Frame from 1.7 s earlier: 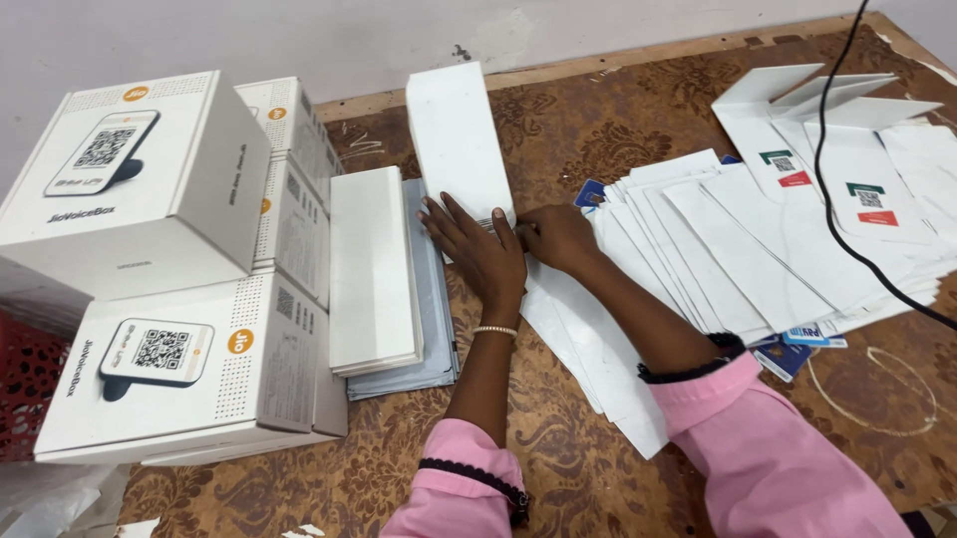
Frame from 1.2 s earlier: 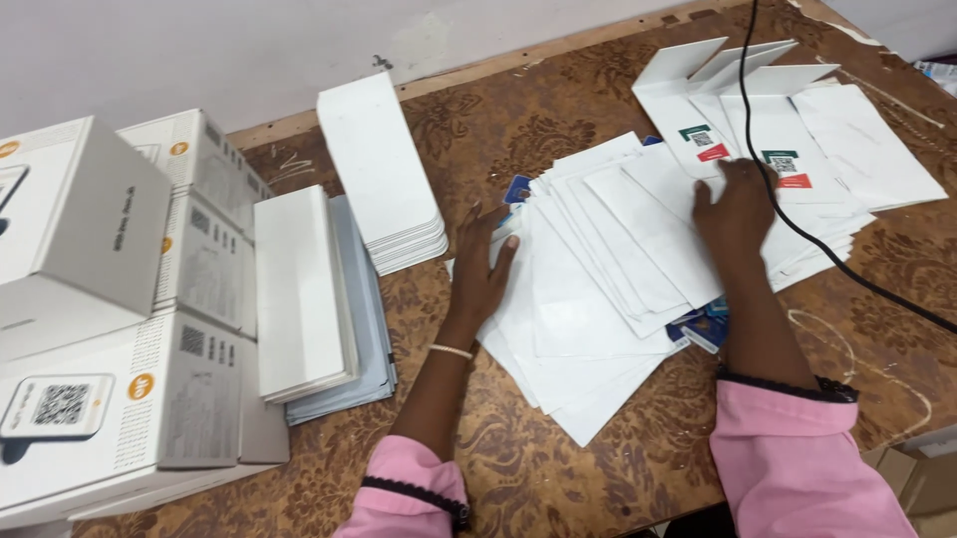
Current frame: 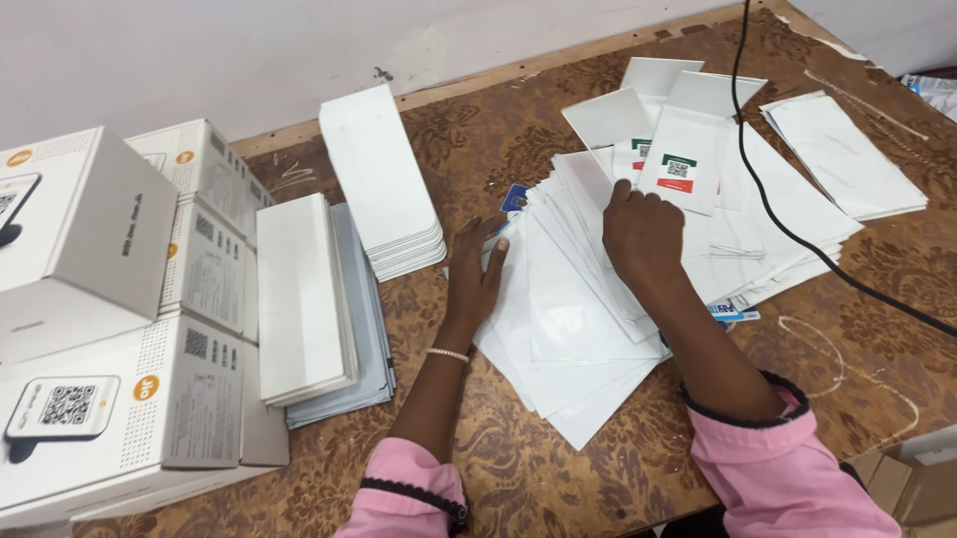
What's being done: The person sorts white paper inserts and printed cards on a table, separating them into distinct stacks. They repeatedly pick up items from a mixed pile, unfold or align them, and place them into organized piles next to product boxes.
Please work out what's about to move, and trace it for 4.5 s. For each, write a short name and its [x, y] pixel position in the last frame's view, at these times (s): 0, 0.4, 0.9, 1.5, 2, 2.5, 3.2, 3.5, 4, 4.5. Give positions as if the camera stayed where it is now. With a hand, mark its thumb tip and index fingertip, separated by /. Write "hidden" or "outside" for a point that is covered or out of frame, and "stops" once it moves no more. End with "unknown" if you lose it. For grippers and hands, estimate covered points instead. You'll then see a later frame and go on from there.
folded Airtel QR stand card: [691, 138] [487, 163] [394, 118] [371, 158] [364, 158] [372, 159] stops
folded white QR stand card: [655, 97] [655, 97] [655, 97] [655, 97] [655, 97] [655, 97] [695, 139] [696, 138] [691, 141] [688, 145]
left hand: [504, 240]/[501, 221] [491, 239]/[451, 195] [400, 217]/[342, 180] [395, 231]/[337, 208] [396, 236]/[337, 218] [492, 249]/[478, 227] [512, 259]/[505, 243] stops
right hand: [625, 211]/[629, 206] [545, 224]/[545, 197] [447, 179]/[439, 163] [428, 207]/[426, 181] [420, 221]/[414, 189] [574, 198]/[584, 172] [637, 198]/[668, 163] [638, 201]/[661, 188] [633, 201]/[664, 190] [648, 205]/[676, 185]

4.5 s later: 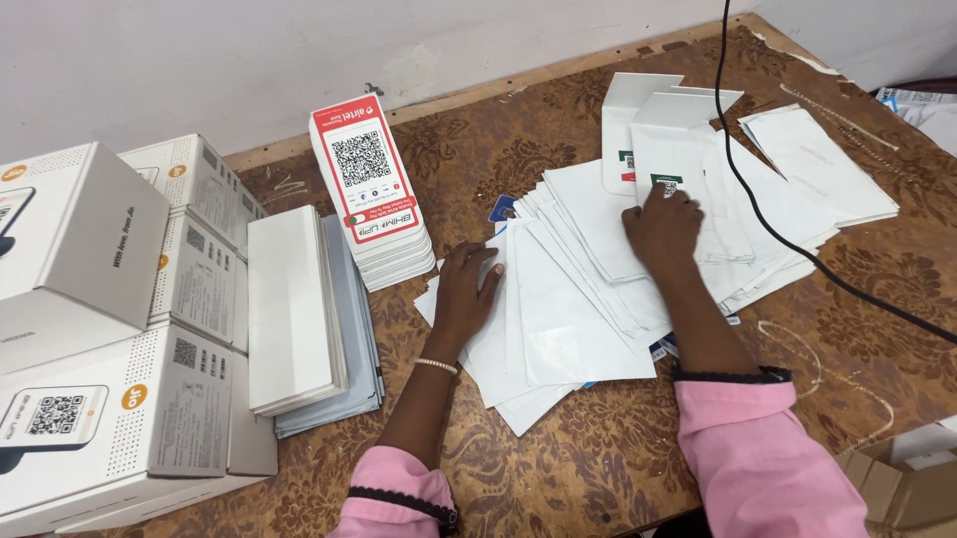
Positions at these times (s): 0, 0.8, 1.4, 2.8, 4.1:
folded white QR stand card: [673, 152] [439, 125] [351, 166] [368, 169] hidden
folded white QR stand card: hidden [650, 150] [650, 150] [691, 142] [349, 153]
left hand: [500, 268]/[493, 252] [456, 237]/[418, 209] [387, 230]/[334, 221] [488, 241]/[483, 227] [394, 220]/[345, 206]
right hand: [636, 212]/[664, 191] [511, 167]/[504, 156] [409, 208]/[412, 183] [649, 181]/[700, 160] [412, 178]/[406, 166]

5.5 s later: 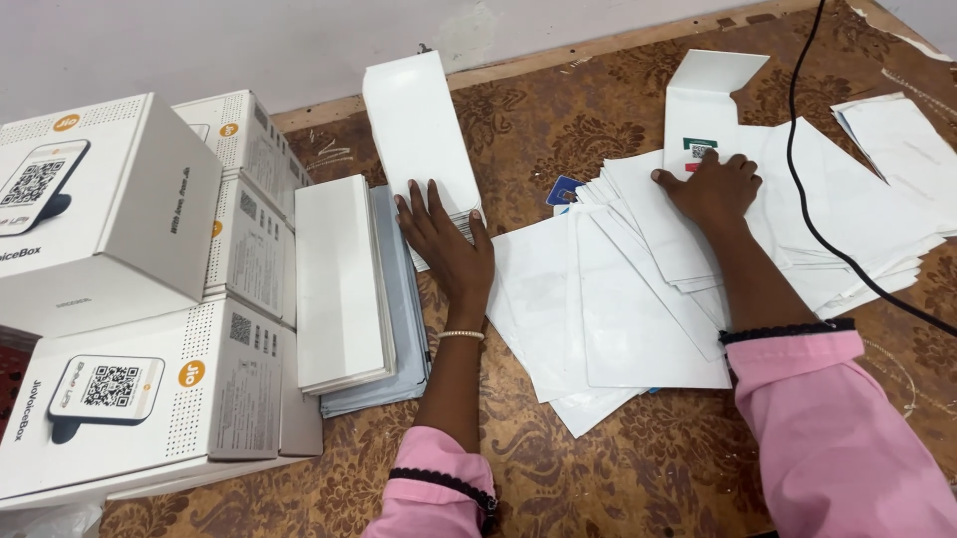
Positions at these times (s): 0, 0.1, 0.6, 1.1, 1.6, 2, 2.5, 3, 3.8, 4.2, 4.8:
folded Airtel QR stand card: [701, 120] [703, 120] [636, 77] [419, 122] [416, 134] [414, 136] [414, 136] [409, 119] [414, 133] [412, 124] [418, 132]
stack of folded QR stand cards: [425, 164] [425, 164] [425, 164] [425, 164] [426, 160] [423, 160] [424, 159] [417, 146] [424, 158] [420, 148] [428, 155]
left hand: [474, 213]/[428, 183] [474, 214]/[428, 184] [467, 212]/[394, 196] [416, 210]/[383, 199] [427, 225]/[388, 197] [430, 249]/[379, 207] [454, 259]/[406, 241] [441, 263]/[399, 222] [451, 251]/[388, 220] [434, 242]/[400, 202] [447, 250]/[398, 207]
right hand: [656, 179]/[712, 163] [658, 179]/[709, 167] [672, 108]/[682, 102] [473, 155]/[463, 157] [477, 215]/[490, 183] [470, 259]/[476, 192] [466, 256]/[476, 204] [477, 245]/[472, 191] [465, 252]/[476, 201] [472, 252]/[472, 187] [474, 242]/[494, 191]

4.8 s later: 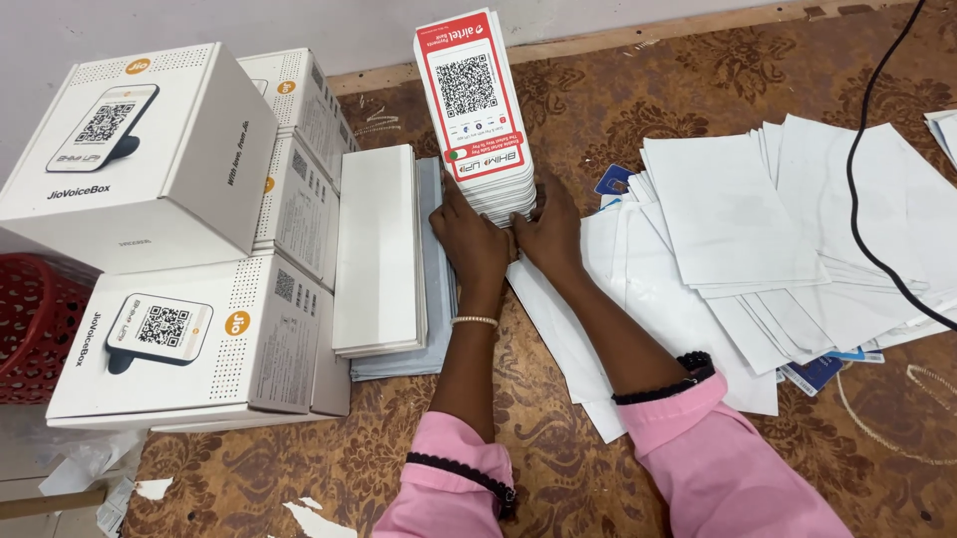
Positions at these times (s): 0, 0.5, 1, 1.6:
folded Airtel QR stand card: [470, 97] [503, 85] [504, 85] [508, 78]
stack of folded QR stand cards: [477, 123] [507, 110] [508, 110] [512, 101]
left hand: [486, 222]/[443, 173] [542, 219]/[544, 171] [529, 219]/[523, 177] [498, 83]/[488, 95]
right hand: [514, 217]/[541, 166] [547, 196]/[570, 162] [543, 195]/[573, 163] [549, 204]/[555, 176]

